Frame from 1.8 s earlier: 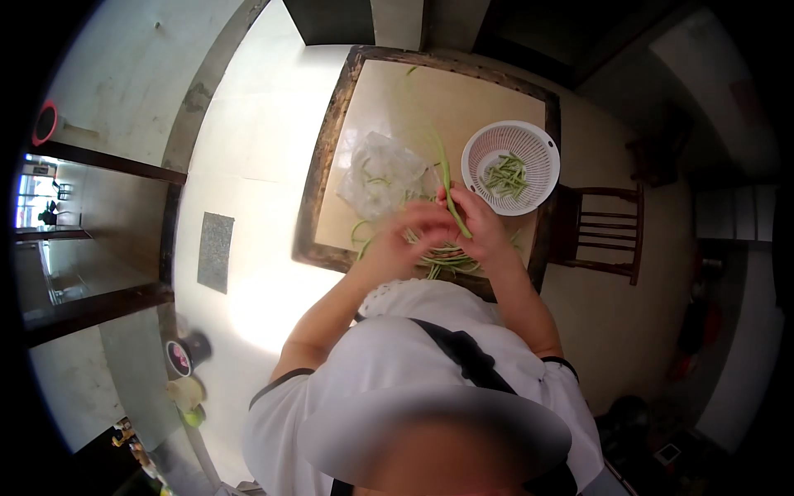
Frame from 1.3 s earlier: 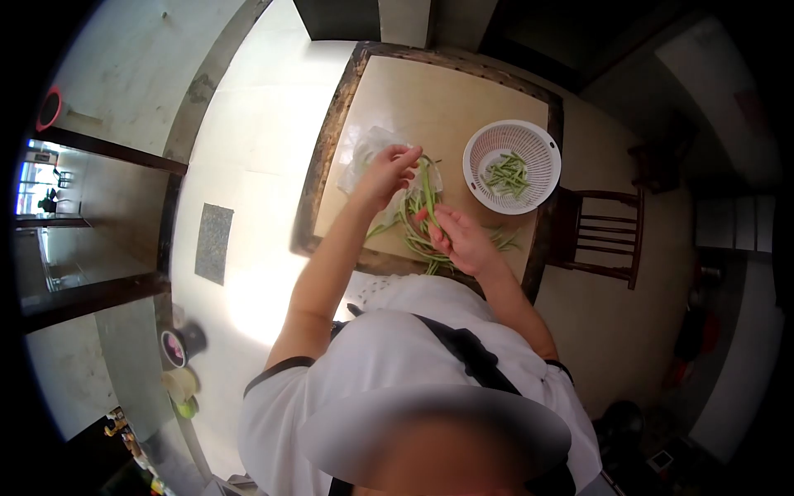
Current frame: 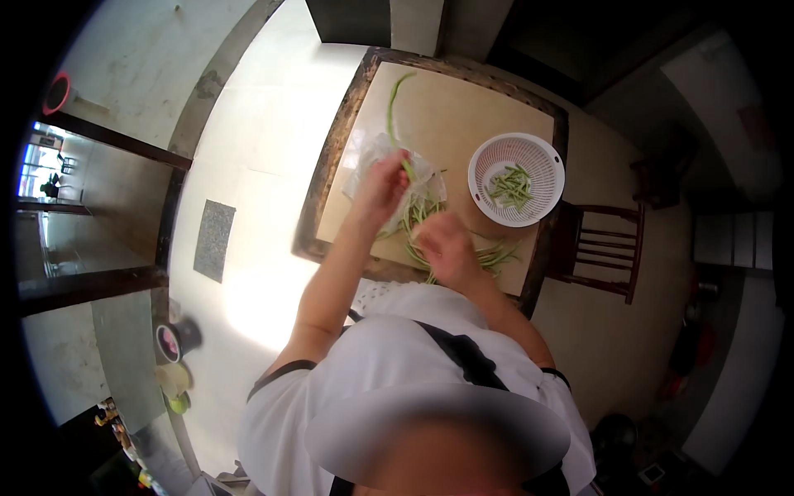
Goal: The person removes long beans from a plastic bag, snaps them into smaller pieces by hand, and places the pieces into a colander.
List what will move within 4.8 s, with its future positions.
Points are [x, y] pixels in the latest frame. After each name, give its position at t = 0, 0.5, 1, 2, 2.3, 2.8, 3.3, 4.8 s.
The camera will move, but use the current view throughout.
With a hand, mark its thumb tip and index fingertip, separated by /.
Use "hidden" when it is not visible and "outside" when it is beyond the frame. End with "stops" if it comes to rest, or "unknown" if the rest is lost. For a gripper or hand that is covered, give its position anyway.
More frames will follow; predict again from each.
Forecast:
green long bean: [391, 124] [430, 148] [440, 170] [422, 185] [408, 167] [433, 206] [472, 214] hidden
left hand: [400, 153]/[408, 155] [442, 210]/[447, 173] [437, 186]/[440, 184] [420, 179]/[425, 175] [412, 181]/[414, 176] [430, 205]/[430, 202] [412, 192]/[415, 187] [423, 216]/[426, 212]
right hand: [432, 220]/[430, 225] [446, 193]/[440, 194] [436, 208]/[435, 206] [430, 208]/[426, 215] [462, 195]/[458, 201] [433, 214]/[431, 209] [476, 187]/[472, 192] [468, 226]/[472, 223]

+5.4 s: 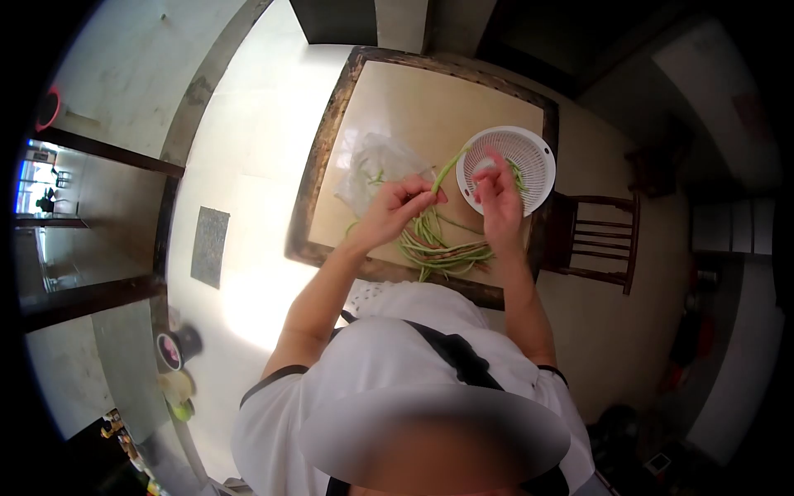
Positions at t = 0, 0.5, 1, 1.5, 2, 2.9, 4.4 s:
green long bean: [442, 176] [405, 190] [374, 191] [431, 172] [414, 191] [403, 191] [399, 172]
left hand: [432, 198]/[440, 200] [403, 196]/[403, 196] [353, 159]/[358, 161] [390, 189]/[397, 176] [378, 153]/[382, 169] [404, 174]/[416, 189] [399, 169]/[406, 166]
right hand: [471, 187]/[479, 163] [407, 195]/[409, 191] [407, 180]/[407, 173] [437, 198]/[424, 204] [430, 213]/[413, 226] [409, 236]/[398, 246] [435, 187]/[430, 187]

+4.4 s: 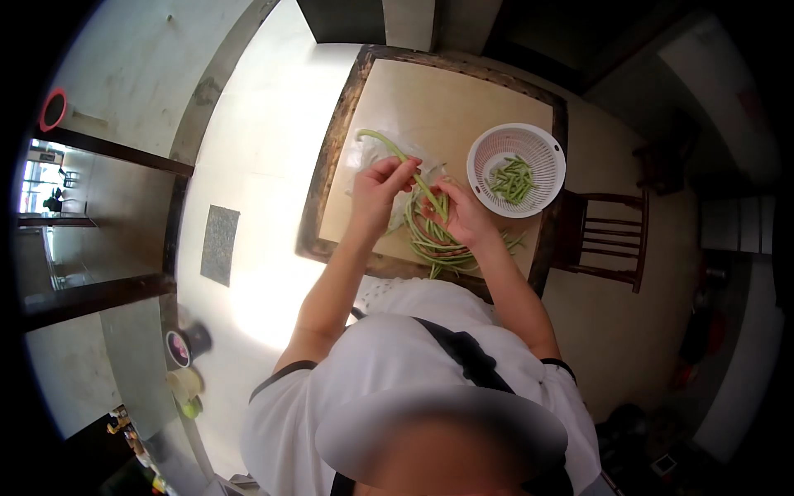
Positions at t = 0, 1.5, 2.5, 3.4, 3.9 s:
green long bean: [409, 167] [409, 180] [448, 211] hidden hidden
left hand: [410, 165]/[417, 161] [391, 171]/[402, 168] [422, 196]/[420, 197] [389, 203]/[391, 202] [435, 195]/[439, 189]
right hand: [445, 182]/[441, 183] [429, 200]/[424, 207] [447, 191]/[443, 195] [440, 222]/[438, 215] [476, 192]/[477, 181]

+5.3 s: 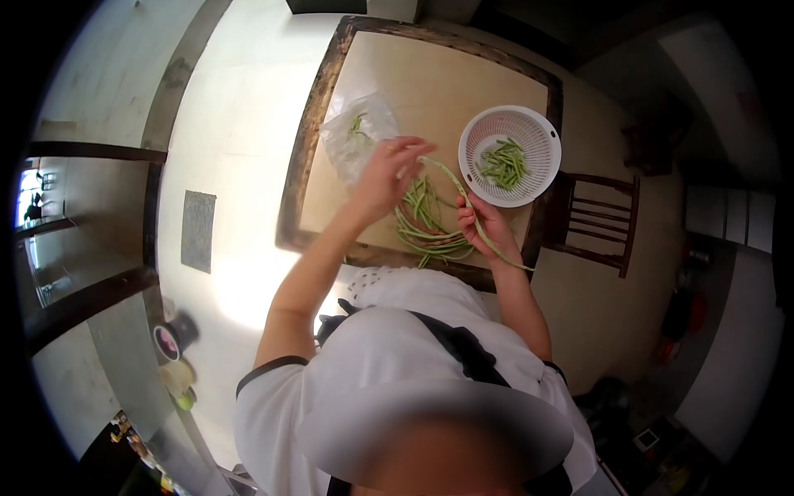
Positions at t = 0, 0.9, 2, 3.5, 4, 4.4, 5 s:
pale green long bean: [471, 211] [470, 262] [455, 212] [500, 219] [505, 230] [459, 230] [453, 163]
left hand: [421, 163]/[430, 149] [441, 205]/[440, 205] [436, 213]/[440, 204] [486, 218]/[481, 218] [502, 195]/[506, 182] [396, 160]/[398, 158] [439, 195]/[442, 178]
right hand: [474, 197]/[463, 194] [452, 205]/[448, 208] [452, 212]/[456, 210] [496, 219]/[500, 218] [509, 222]/[508, 221] [464, 175]/[452, 172] [478, 124]/[444, 122]

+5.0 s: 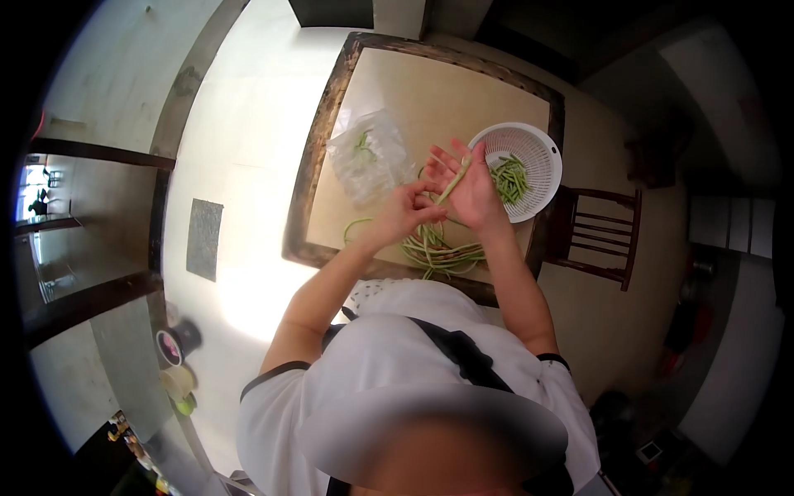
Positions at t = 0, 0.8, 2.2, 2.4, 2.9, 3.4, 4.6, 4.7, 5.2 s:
pale green long bean: [454, 181] [391, 198] [387, 165] [375, 167] [371, 166] [380, 205] [374, 174] stops
left hand: [440, 211]/[443, 195] [394, 176]/[395, 174] [393, 169]/[396, 165] [392, 170]/[393, 165] [385, 165]/[384, 164] [391, 213]/[389, 213] [368, 167]/[366, 162] [375, 172]/[373, 169] [383, 173]/[381, 172]
right hand: [478, 143]/[446, 140] [412, 189]/[411, 173] [421, 179]/[417, 186] [439, 166]/[433, 171] [417, 192]/[422, 188] [414, 170]/[418, 164] [397, 185]/[395, 183] [396, 187]/[396, 185] [442, 156]/[433, 159]

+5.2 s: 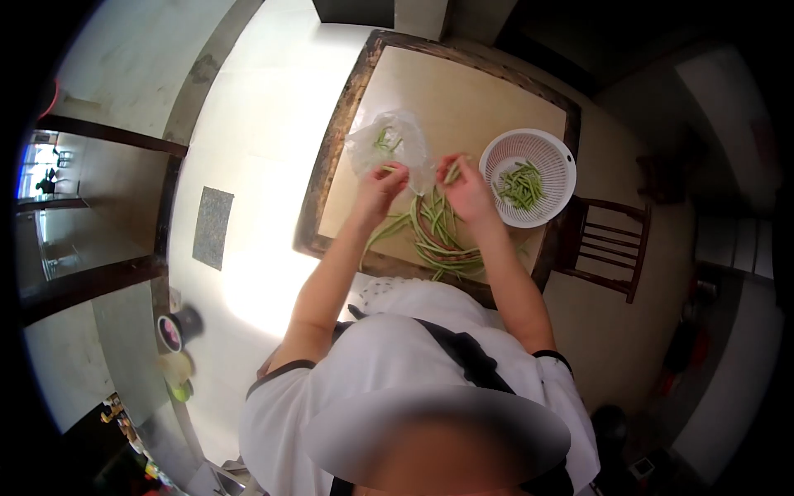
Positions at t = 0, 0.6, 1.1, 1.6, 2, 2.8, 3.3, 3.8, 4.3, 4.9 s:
green long bean: hidden hidden [437, 217] [461, 203] [444, 216] [409, 211] [389, 219] [460, 142] [446, 152] [452, 143]
left hand: [404, 170]/[402, 169] [379, 153]/[376, 152] [400, 213]/[403, 217] [462, 222]/[464, 213] [447, 234]/[447, 234] [398, 187]/[403, 188] [366, 161]/[378, 159] [418, 167]/[409, 135] [426, 173]/[430, 176] [431, 189]/[437, 185]
right hand: [463, 156]/[454, 159] [472, 212]/[470, 205] [442, 223]/[442, 219] [471, 212]/[474, 204] [475, 208]/[469, 190] [421, 196]/[424, 189] [403, 181]/[383, 166] [437, 190]/[430, 206] [427, 219]/[426, 235] [439, 200]/[429, 203]

